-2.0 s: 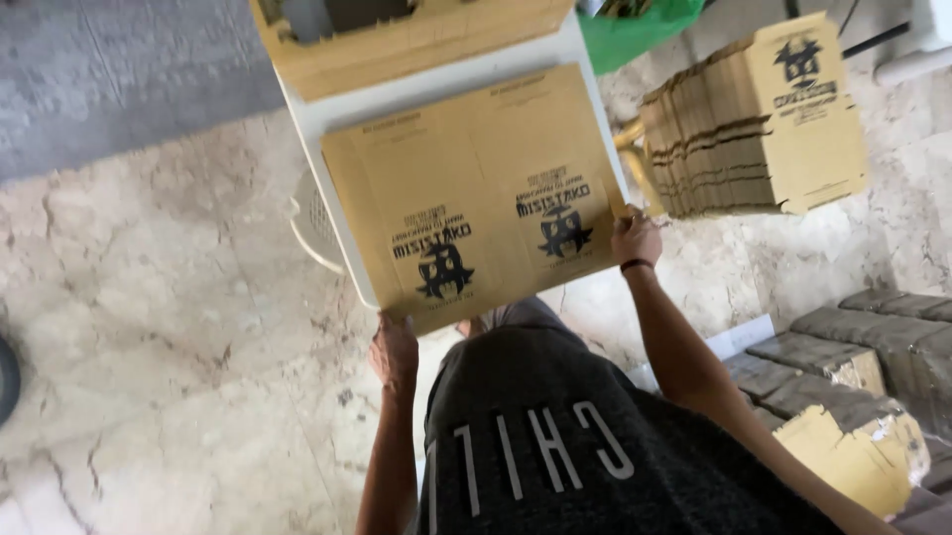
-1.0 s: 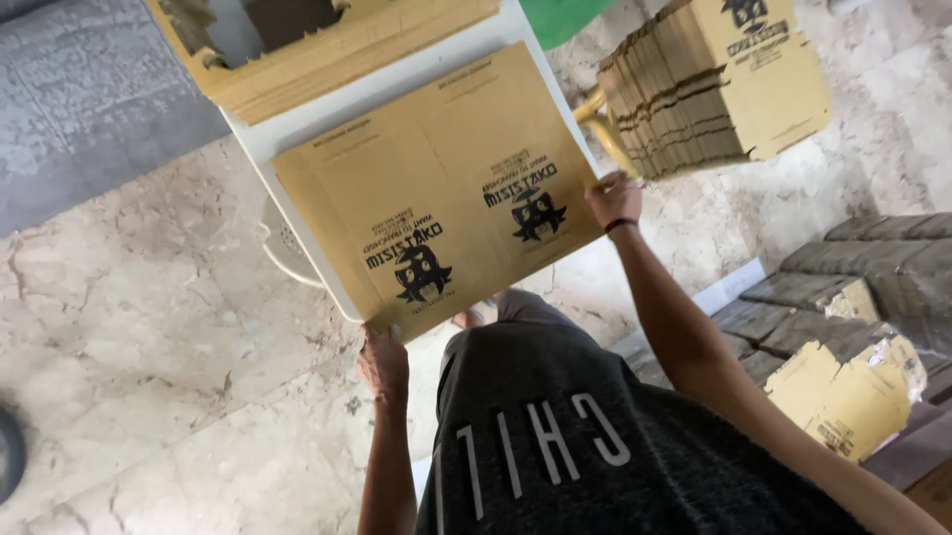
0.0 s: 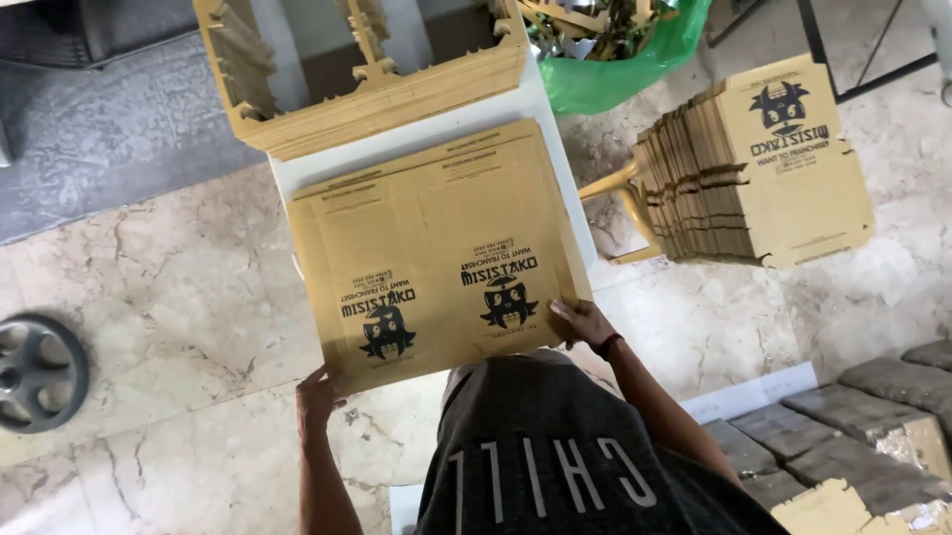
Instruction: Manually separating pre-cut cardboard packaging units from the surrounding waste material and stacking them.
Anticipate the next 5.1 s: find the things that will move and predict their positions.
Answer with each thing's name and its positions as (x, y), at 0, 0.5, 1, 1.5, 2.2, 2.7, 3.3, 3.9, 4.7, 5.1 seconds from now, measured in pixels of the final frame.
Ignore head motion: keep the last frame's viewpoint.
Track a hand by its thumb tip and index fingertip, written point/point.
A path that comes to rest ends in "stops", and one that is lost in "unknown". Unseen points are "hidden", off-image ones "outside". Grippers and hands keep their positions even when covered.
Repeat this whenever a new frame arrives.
printed die-cut cardboard sheet with two box blanks: (439, 260) (439, 256) (441, 245) (436, 245) (428, 240) (439, 243) (440, 243) (436, 243) (426, 233) (426, 234)
left hand: (335, 381)/(328, 360) (525, 312)/(520, 257) (528, 320)/(536, 253) (520, 284)/(533, 254) (507, 246)/(536, 200) (541, 218)/(502, 176) (550, 240)/(513, 182) (519, 243)/(514, 183) (506, 224)/(525, 201) (502, 168)/(508, 129)
right hand: (553, 304)/(554, 308) (553, 321)/(553, 339) (541, 315)/(551, 338) (541, 316)/(545, 314) (536, 233)/(529, 253) (543, 232)/(544, 245) (551, 228)/(541, 249) (541, 211)/(534, 237) (514, 188)/(533, 204) (515, 166)/(521, 187)

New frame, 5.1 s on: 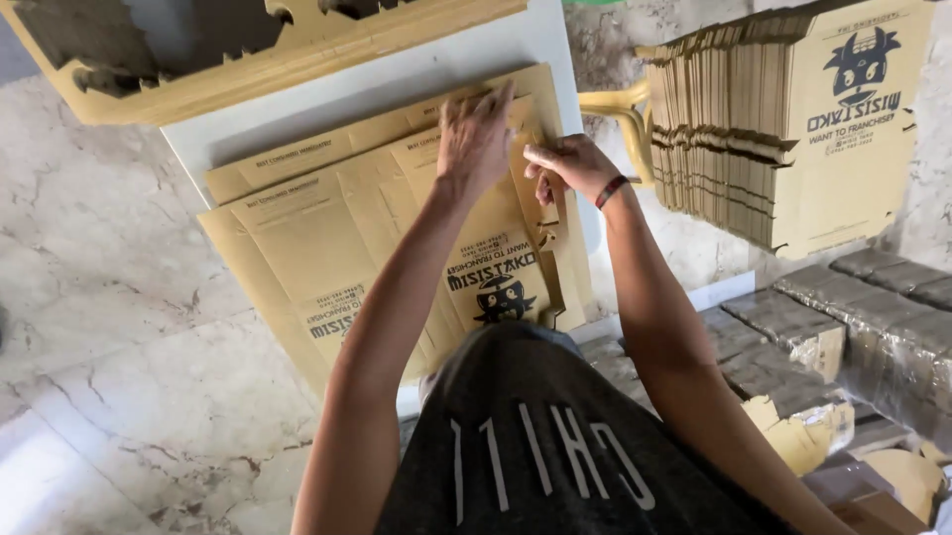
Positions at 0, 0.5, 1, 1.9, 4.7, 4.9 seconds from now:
printed die-cut cardboard sheet with two box blanks: (405, 238) (413, 246) (413, 257) (404, 255) (418, 252) (420, 244)
left hand: (499, 133)/(511, 82) (509, 132)/(520, 120) (529, 129)/(526, 119) (522, 123)/(523, 100) (407, 386)/(407, 371) (407, 383)/(407, 370)
right hand: (524, 152)/(529, 177) (531, 131)/(528, 157) (528, 128)/(535, 154) (514, 125)/(525, 155) outside/(616, 501) (780, 500)/(692, 435)

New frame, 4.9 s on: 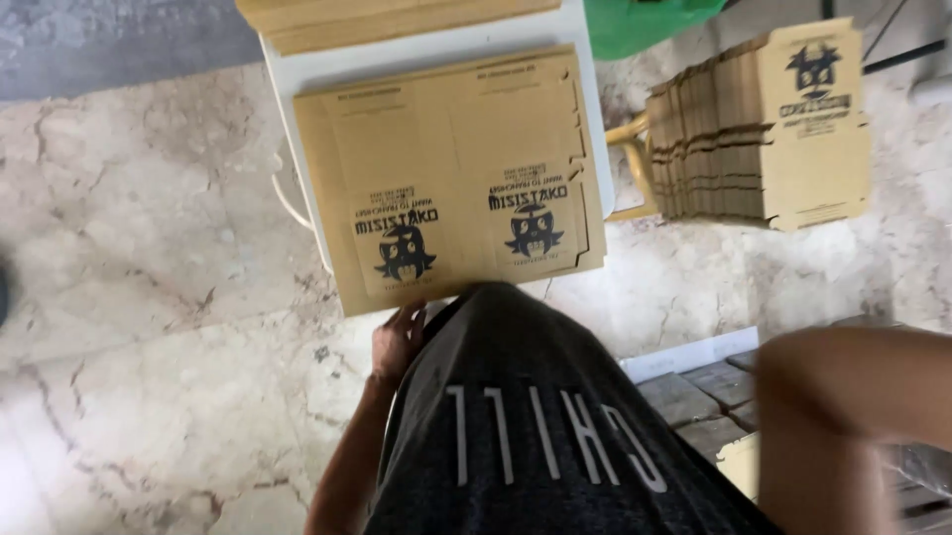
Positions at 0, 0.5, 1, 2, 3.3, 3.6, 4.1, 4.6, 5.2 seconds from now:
left hand: (422, 317)/(423, 304) (434, 307)/(429, 297) (403, 280)/(403, 270) (499, 152)/(517, 107) (515, 151)/(523, 97) (504, 158)/(522, 123) (427, 265)/(437, 225) (424, 272)/(449, 221) (422, 283)/(449, 223)
right hand: (777, 269)/(697, 230) (831, 214)/(791, 173) (801, 183)/(798, 137) (532, 86)/(523, 76) (509, 60)/(529, 75) (582, 106)/(588, 96) (459, 295)/(465, 302) (431, 291)/(442, 303) (374, 311)/(379, 312)

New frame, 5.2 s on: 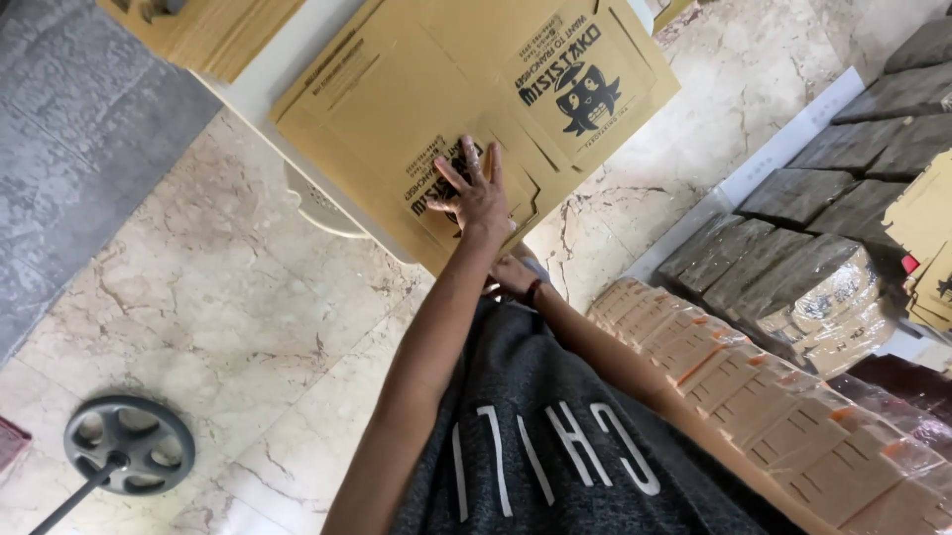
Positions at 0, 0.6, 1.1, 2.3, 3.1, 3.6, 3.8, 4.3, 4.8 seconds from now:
printed die-cut cardboard sheet with two box blanks: (479, 104) (472, 106) (469, 88) (455, 99) (445, 89) (443, 107) (461, 97) (443, 91) (451, 87)
left hand: (498, 219)/(491, 144) (489, 198)/(468, 152) (406, 217)/(419, 226) (370, 213)/(404, 215) (367, 195)/(404, 206) (327, 198)/(365, 203) (328, 180)/(372, 188) (335, 179)/(371, 189) (421, 247)/(455, 240)
right hand: (472, 272)/(475, 270) (462, 253)/(468, 276) (480, 285)/(495, 297) (380, 214)/(426, 224) (368, 199)/(415, 198) (381, 201)/(409, 213) (425, 177)/(446, 178) (379, 191)/(410, 195) (551, 137)/(547, 128)

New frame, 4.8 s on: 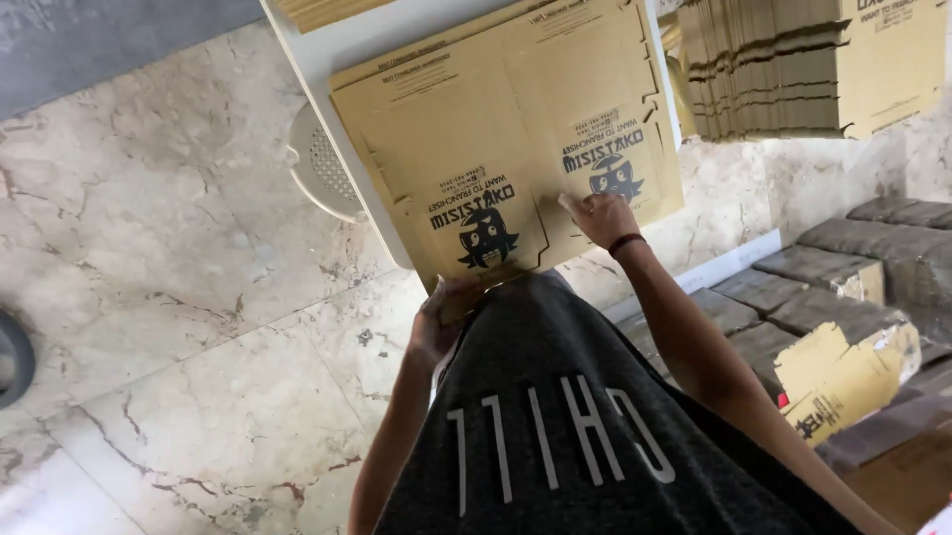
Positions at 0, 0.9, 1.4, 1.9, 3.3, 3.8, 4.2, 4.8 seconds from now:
printed die-cut cardboard sheet with two box blanks: (515, 146) (532, 149) (526, 155) (524, 150) (530, 148) (528, 138) (525, 141) (532, 131)
left hand: (442, 275)/(472, 279) (490, 245)/(472, 228) (533, 284)/(514, 296) (534, 298)/(535, 289) (490, 173)/(483, 104) (488, 168)/(484, 106) (495, 168)/(486, 103) (490, 176)/(514, 128)
right hand: (573, 218)/(572, 209) (525, 218)/(543, 232) (552, 201)/(550, 207) (539, 202)/(531, 220) (532, 186)/(530, 210) (536, 173)/(533, 195) (538, 173)/(535, 195) (557, 151)/(551, 178)

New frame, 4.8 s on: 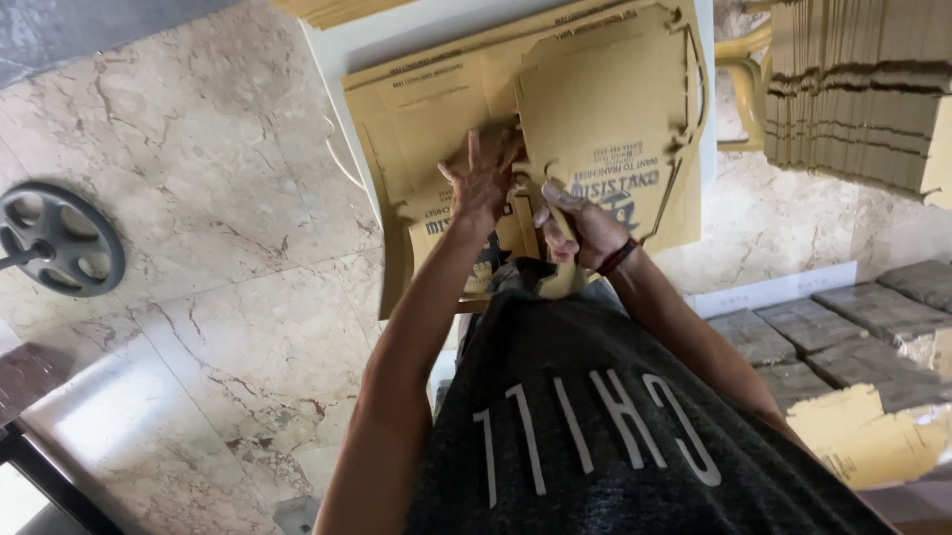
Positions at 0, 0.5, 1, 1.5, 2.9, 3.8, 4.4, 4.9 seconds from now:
printed die-cut cardboard sheet with two box blanks: (530, 158) (529, 166) (527, 162) (535, 161) (532, 163) (530, 163) (528, 173) (534, 179)
left hand: (486, 193)/(518, 147) (488, 189)/(520, 157) (554, 201)/(544, 209) (565, 172)/(562, 185) (531, 175)/(550, 187) (534, 170)/(543, 180) (553, 228)/(533, 229) (435, 119)/(418, 82)
right hand: (546, 188)/(536, 214) (534, 207)/(529, 228) (549, 265)/(575, 268) (548, 188)/(586, 206) (542, 169)/(568, 189) (543, 179)/(553, 180) (674, 245)/(690, 256) (525, 286)/(524, 289)

